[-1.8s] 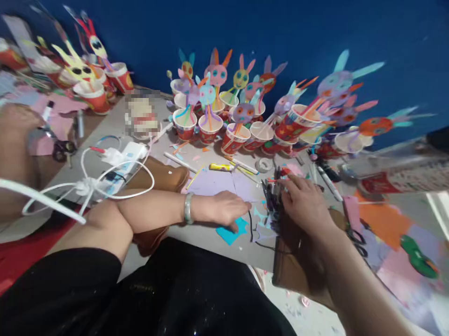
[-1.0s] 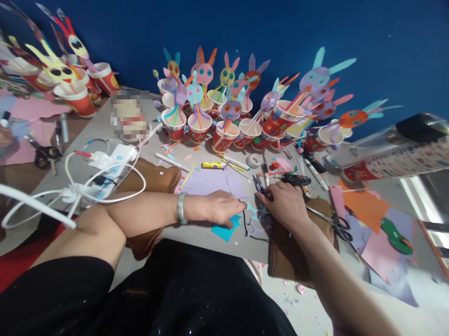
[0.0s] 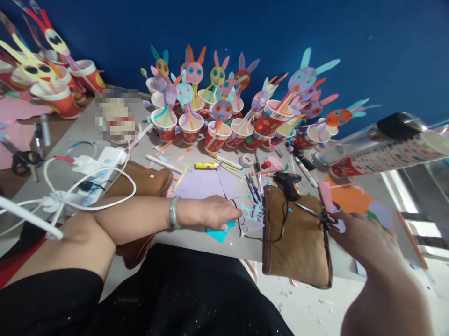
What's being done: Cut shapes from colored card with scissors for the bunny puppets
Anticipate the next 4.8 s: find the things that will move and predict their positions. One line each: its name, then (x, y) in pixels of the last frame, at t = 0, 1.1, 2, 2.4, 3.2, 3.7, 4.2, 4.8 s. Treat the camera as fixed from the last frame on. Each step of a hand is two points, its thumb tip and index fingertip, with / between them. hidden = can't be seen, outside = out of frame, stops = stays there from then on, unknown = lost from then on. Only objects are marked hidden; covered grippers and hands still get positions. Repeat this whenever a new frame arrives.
black-handled scissors: (321, 217) hidden (269, 182) (269, 183) (293, 187) (272, 192) (268, 196) (273, 195)
turquoise card sheet: (221, 231) (261, 187) (256, 195) (262, 201) (273, 149) (270, 141) (269, 138) (278, 158)
left hand: (226, 229)/(230, 221) (265, 183)/(262, 178) (262, 194)/(260, 184) (252, 193)/(252, 193) (261, 159)/(250, 159) (262, 154)/(252, 151) (265, 151)/(249, 152) (274, 172)/(258, 171)

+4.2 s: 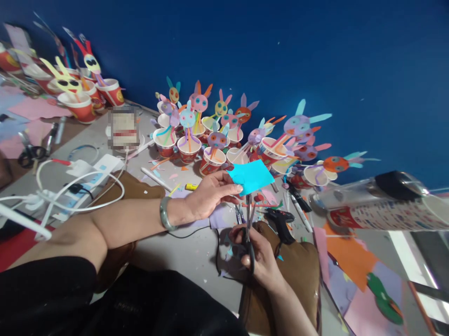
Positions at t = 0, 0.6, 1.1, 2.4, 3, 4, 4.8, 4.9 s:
turquoise card sheet: (251, 176) (259, 197) stops
left hand: (246, 188)/(235, 184) (254, 210)/(242, 205) (255, 213)/(245, 208) (255, 214)/(245, 208) (256, 216)/(246, 208) (253, 213)/(243, 198) stops
right hand: (246, 260)/(240, 247) (252, 254)/(241, 244) (253, 254)/(243, 245) (255, 255)/(244, 247) (253, 253)/(244, 246) stops

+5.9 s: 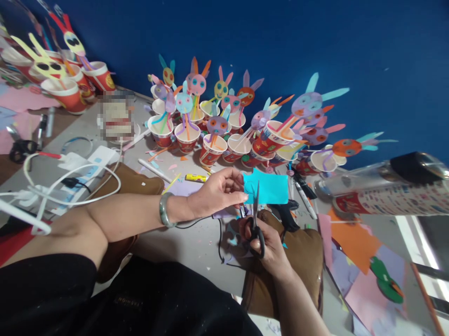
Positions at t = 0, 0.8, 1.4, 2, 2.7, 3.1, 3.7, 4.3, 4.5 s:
turquoise card sheet: (266, 188) (268, 192) (271, 194) (272, 196) (271, 199) (271, 199) (271, 201) (269, 205) (268, 206)
left hand: (255, 199)/(243, 184) (248, 195)/(244, 182) (248, 193)/(243, 181) (257, 202)/(245, 189) (252, 198)/(244, 197) stops

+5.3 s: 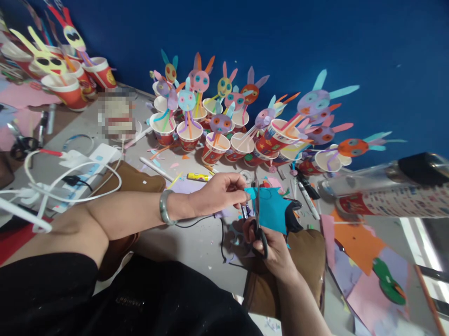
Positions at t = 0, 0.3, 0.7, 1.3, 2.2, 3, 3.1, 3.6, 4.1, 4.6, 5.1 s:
black-handled scissors: (257, 218) (257, 218) (257, 218) (257, 218) hidden (277, 217) (282, 218) (282, 218) (268, 218) (300, 230) (280, 228)
turquoise card sheet: (269, 208) (269, 207) (268, 206) (269, 205) hidden (242, 235) (244, 234) (246, 235) (246, 235) (249, 227) (239, 227)
small turquoise card cutout: hidden hidden hidden (251, 190) (248, 191) (240, 216) (240, 217) (252, 217) (252, 220) (252, 211) (251, 221)
left hand: (251, 197)/(246, 195) (251, 195)/(245, 192) (254, 196)/(247, 192) (254, 194)/(246, 190) (247, 195)/(244, 193) (235, 219)/(237, 217) (236, 218)/(237, 216) (250, 219)/(245, 218) (250, 226)/(248, 221) (254, 216)/(246, 212) (249, 227)/(246, 223)

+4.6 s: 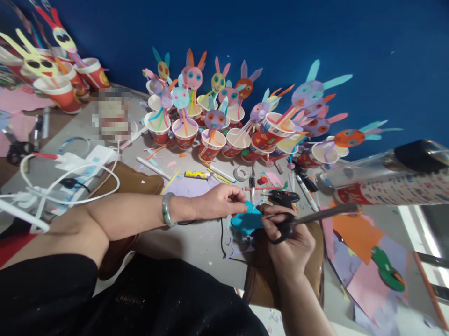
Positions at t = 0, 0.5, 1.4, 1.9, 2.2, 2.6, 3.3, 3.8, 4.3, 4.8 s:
black-handled scissors: (297, 222) (278, 221) (253, 216) stops
turquoise card sheet: (247, 221) (237, 221) stops
small turquoise card cutout: (249, 205) (249, 216) (253, 192) stops
left hand: (251, 210)/(243, 207) (247, 221)/(244, 218) (264, 196)/(249, 196) (259, 198)/(248, 199) (259, 200)/(248, 201) (256, 199)/(248, 201) (259, 202)/(248, 200) (259, 202)/(247, 199) (261, 202)/(247, 198) (256, 198)/(245, 197)
right hand: (265, 217)/(270, 221) (253, 218)/(259, 223) (244, 234)/(242, 226) (246, 234)/(244, 228) (247, 233)/(244, 228) (247, 232)/(243, 227) (248, 234)/(246, 230) (249, 234)/(247, 232) stops

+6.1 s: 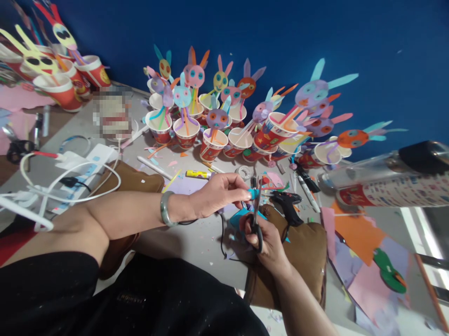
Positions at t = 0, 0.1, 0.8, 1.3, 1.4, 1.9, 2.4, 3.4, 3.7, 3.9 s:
left hand: (254, 195)/(246, 193) (254, 196)/(246, 193) (253, 195)/(246, 193) (254, 194)/(246, 192) (253, 193)/(245, 191) (253, 192)/(246, 190) (253, 190)/(245, 189) (252, 188)/(244, 188) (251, 186)/(244, 187) (248, 185)/(242, 187)

